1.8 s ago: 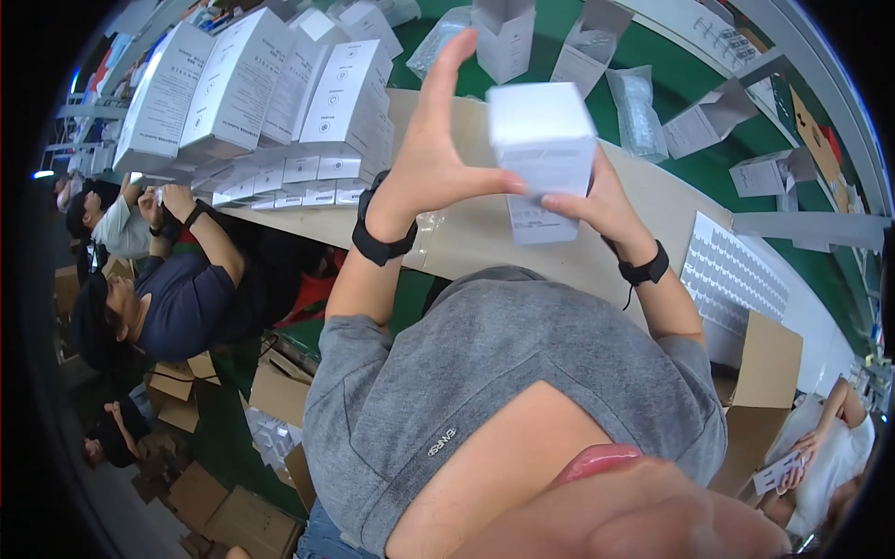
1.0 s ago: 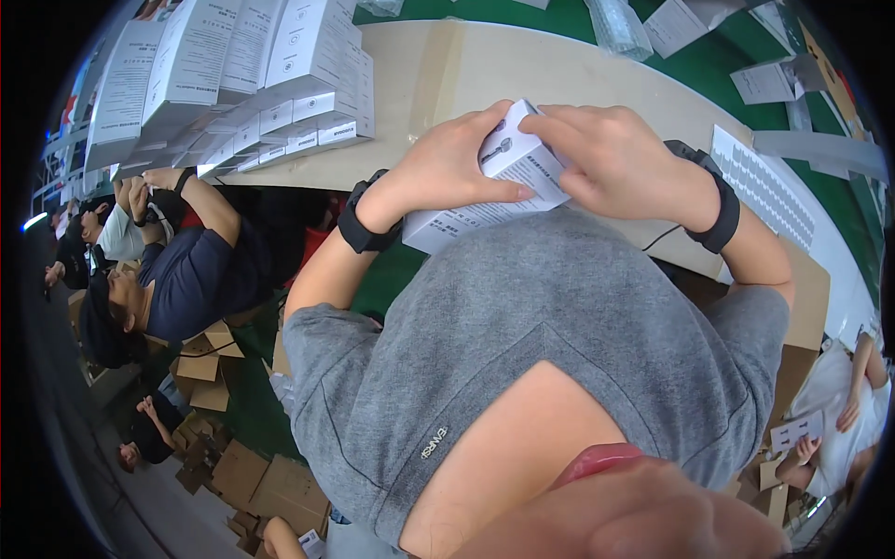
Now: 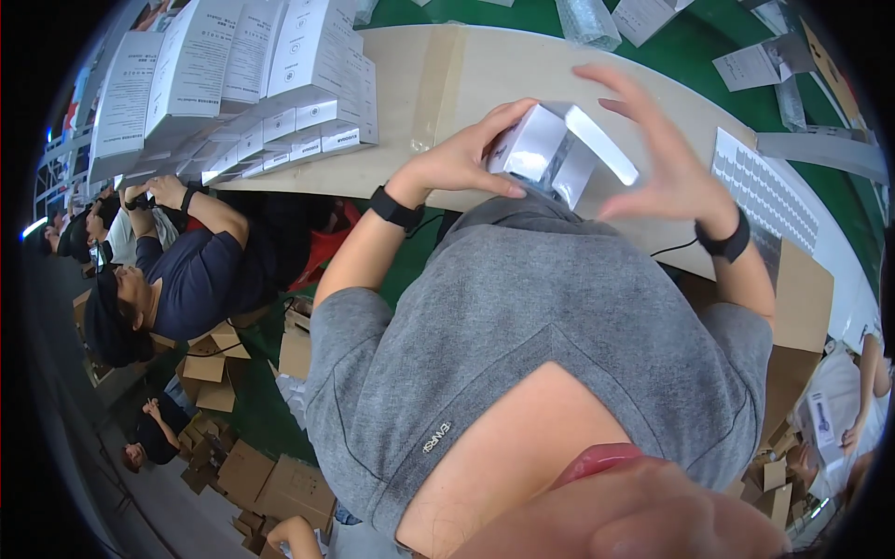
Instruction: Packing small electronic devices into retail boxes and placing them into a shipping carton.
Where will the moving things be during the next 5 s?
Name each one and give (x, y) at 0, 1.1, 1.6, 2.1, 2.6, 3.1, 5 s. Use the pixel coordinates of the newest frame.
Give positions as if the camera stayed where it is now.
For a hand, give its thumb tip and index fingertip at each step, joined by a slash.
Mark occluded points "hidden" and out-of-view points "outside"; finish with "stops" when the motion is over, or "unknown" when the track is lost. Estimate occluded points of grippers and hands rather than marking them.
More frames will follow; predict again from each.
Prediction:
white retail box: (548, 157) (548, 120) (536, 100) (535, 94) (536, 95) (617, 123) outside
white retail box: (313, 53) (313, 53) (313, 53) (313, 53) (313, 53) hidden (334, 88)
left hand: (526, 202)/(547, 116) (531, 119)/(531, 97) (521, 132)/(514, 120) (513, 122)/(515, 89) (523, 124)/(519, 77) (547, 137)/(554, 91) (340, 123)/(257, 60)
right hand: (604, 142)/(597, 108) (590, 158)/(596, 148) (546, 122)/(567, 113) (552, 111)/(549, 97) (539, 118)/(532, 86) (587, 143)/(589, 106) (445, 117)/(387, 16)

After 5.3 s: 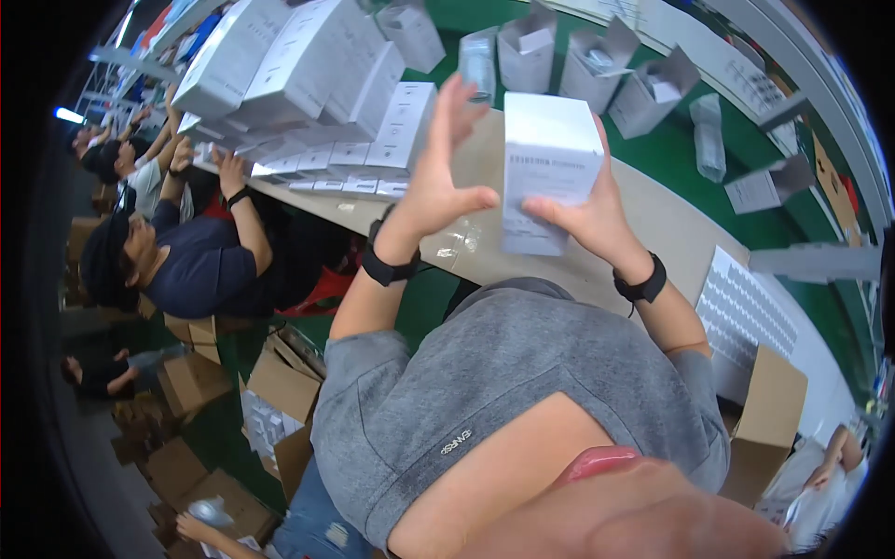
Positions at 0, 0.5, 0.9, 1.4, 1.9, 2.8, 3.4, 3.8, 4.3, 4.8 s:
white retail box: (548, 170) (526, 225) (503, 269) (517, 290) (529, 295) (541, 264) (538, 262) (553, 262) (537, 256) (559, 255)
left hand: (522, 209)/(486, 96) (539, 250)/(542, 165) (523, 291)/(542, 233) (544, 319)/(573, 281) (548, 307)/(571, 255) (518, 243)/(510, 242) (506, 235)/(513, 234) (526, 268)/(541, 253) (535, 276)/(527, 247) (534, 257)/(529, 243)
right hand: (528, 221)/(555, 120) (570, 234)/(550, 184) (546, 268)/(526, 242) (573, 299)/(582, 284) (597, 265)/(608, 255) (569, 236)/(574, 215) (582, 256)/(577, 233) (587, 293)/(588, 281) (561, 268)/(543, 249) (579, 265)/(567, 255)

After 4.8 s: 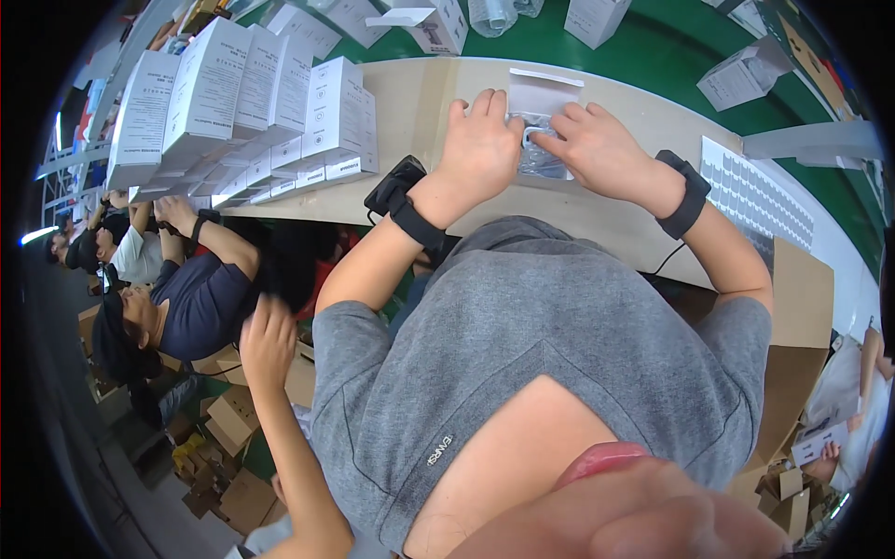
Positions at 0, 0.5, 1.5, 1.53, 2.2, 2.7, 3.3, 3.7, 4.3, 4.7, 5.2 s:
white retail box: (543, 140) (557, 135) (496, 163) (493, 155) (667, 22) (499, 5) stops
white retail box: (333, 109) (333, 109) (333, 109) (333, 109) (327, 102) (451, 144) (502, 144) (434, 133) (443, 151) (524, 129) (540, 149)
left hand: (521, 147)/(514, 134) (535, 152)/(541, 114) (476, 182)/(454, 127) (480, 175)/(458, 120) (352, 140)/(323, 119) (370, 118)/(383, 110) (471, 191)/(486, 73) (503, 140)/(484, 84) (502, 165)/(495, 108) (553, 174)/(507, 106) (526, 160)/(513, 128)
right hand: (572, 152)/(557, 142) (575, 156)/(560, 144) (531, 212)/(524, 111) (531, 204)/(525, 107) (636, 26)/(678, 20) (483, 160)/(444, 95) (536, 160)/(502, 100) (522, 112)/(508, 69) (524, 144)/(505, 110) (544, 134)/(534, 85) (587, 100)/(588, 83)

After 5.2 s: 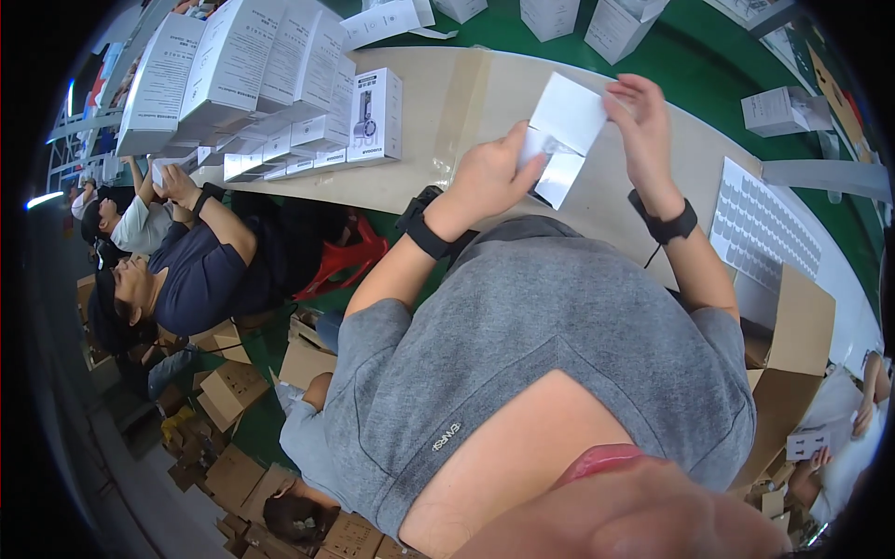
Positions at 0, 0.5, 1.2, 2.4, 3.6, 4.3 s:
white retail box: (557, 151) (549, 143) (553, 147) (544, 151) outside outside
white retail box: (373, 116) (373, 116) (373, 116) (373, 116) (374, 113) (460, 175)
left hand: (543, 159)/(533, 128) (501, 139)/(496, 140) (527, 163)/(518, 156) (481, 192)/(467, 135) (396, 155)/(366, 128) (427, 146)/(431, 124)
right hand: (607, 106)/(609, 90) (602, 193)/(597, 174) (579, 170)/(568, 158) (553, 231)/(554, 197) (612, 46)/(655, 31) (497, 195)/(459, 117)

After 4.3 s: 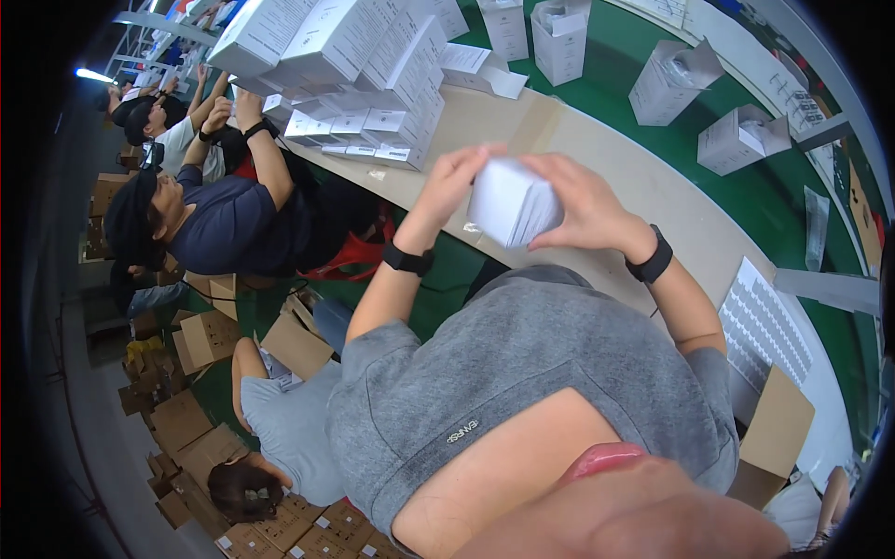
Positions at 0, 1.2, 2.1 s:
white retail box: (512, 203) (558, 248) (566, 253)
open white retail box: (480, 70) (480, 70) (457, 83)
left hand: (494, 168)/(499, 150) (567, 270)/(591, 186) (448, 104)/(446, 56)
right hand: (541, 229)/(530, 152) (583, 267)/(574, 215) (578, 293)/(592, 262)

